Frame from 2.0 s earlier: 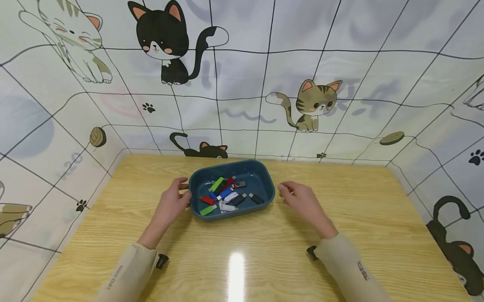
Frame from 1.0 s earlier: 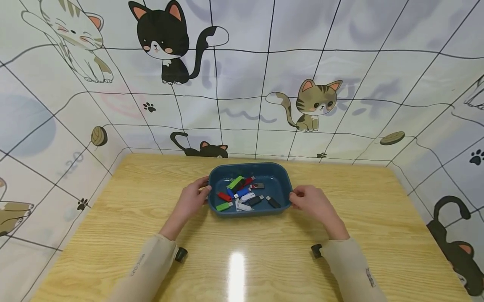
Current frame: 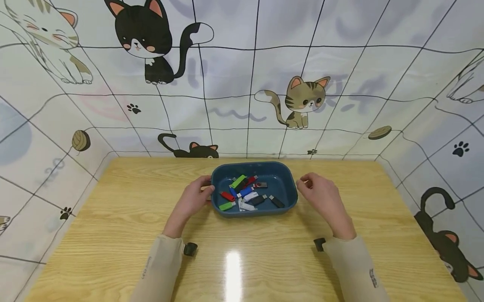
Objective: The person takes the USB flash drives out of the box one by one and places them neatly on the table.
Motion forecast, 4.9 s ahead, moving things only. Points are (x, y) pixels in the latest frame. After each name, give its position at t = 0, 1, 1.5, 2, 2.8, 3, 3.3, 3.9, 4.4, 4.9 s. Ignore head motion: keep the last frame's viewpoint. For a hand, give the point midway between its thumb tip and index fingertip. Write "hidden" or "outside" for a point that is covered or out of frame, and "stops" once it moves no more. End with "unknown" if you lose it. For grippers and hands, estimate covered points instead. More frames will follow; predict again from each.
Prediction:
black USB flash drive: (277, 201) hidden hidden (271, 191) (300, 181) (307, 184) (311, 190) (315, 200) stops
right hand: (302, 183) (275, 201) (277, 200) (274, 194) (301, 182) (309, 183) (313, 188) (316, 197) (317, 197) (320, 188)

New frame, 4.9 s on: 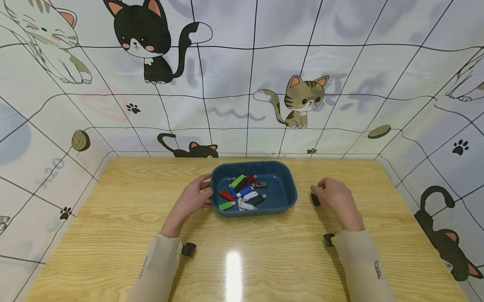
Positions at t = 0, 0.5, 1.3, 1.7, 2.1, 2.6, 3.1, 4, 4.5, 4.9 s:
black USB flash drive: (257, 199) (257, 199) (257, 199) (257, 199) (257, 199) (258, 195) (261, 193) (260, 192) (266, 189) (271, 187)
right hand: (319, 188) (317, 175) (275, 188) (261, 194) (259, 197) (260, 200) (264, 196) (267, 198) (272, 195) (273, 190)

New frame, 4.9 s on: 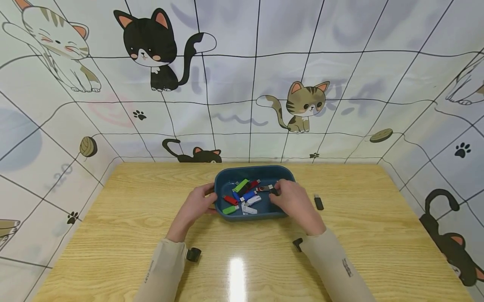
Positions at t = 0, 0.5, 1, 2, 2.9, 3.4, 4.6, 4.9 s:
black USB flash drive: (274, 190) (285, 187) (300, 185) (325, 185) (329, 197) (328, 200) stops
right hand: (276, 194) (288, 191) (303, 188) (329, 190) (334, 198) (332, 202) (334, 194) (312, 183)

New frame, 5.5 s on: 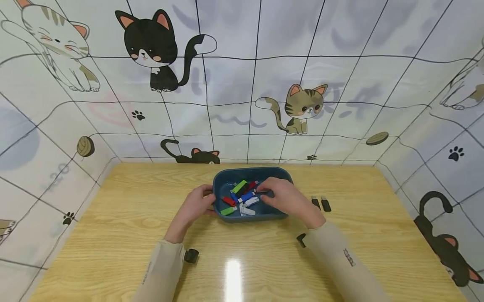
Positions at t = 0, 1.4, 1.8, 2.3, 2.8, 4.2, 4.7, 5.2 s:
white USB flash drive: (252, 201) (251, 203) (251, 202) (255, 199) (260, 197) (291, 186) (312, 180) (325, 182)
right hand: (263, 196) (253, 204) (254, 205) (257, 202) (263, 202) (294, 190) (314, 184) (327, 186)

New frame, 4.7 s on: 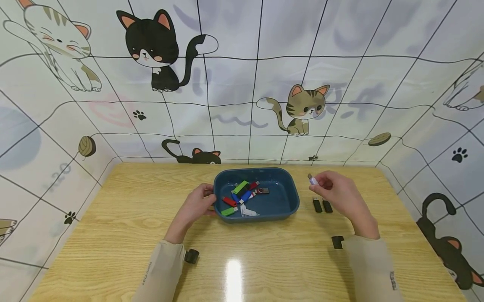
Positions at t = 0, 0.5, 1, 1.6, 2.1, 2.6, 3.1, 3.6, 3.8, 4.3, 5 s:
white USB flash drive: (313, 180) (327, 183) (335, 188) (338, 200) (338, 206) stops
right hand: (315, 185) (329, 187) (338, 191) (342, 201) (342, 206) (341, 207) (347, 203) (349, 197) (348, 193) (339, 181) (286, 193)

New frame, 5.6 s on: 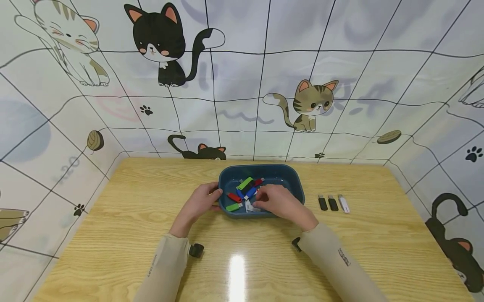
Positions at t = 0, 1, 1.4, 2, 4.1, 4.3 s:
white USB flash drive: (254, 208) (254, 204) (261, 196) (292, 188) hidden (357, 204)
right hand: (259, 205) (258, 208) (265, 202) (295, 190) unknown

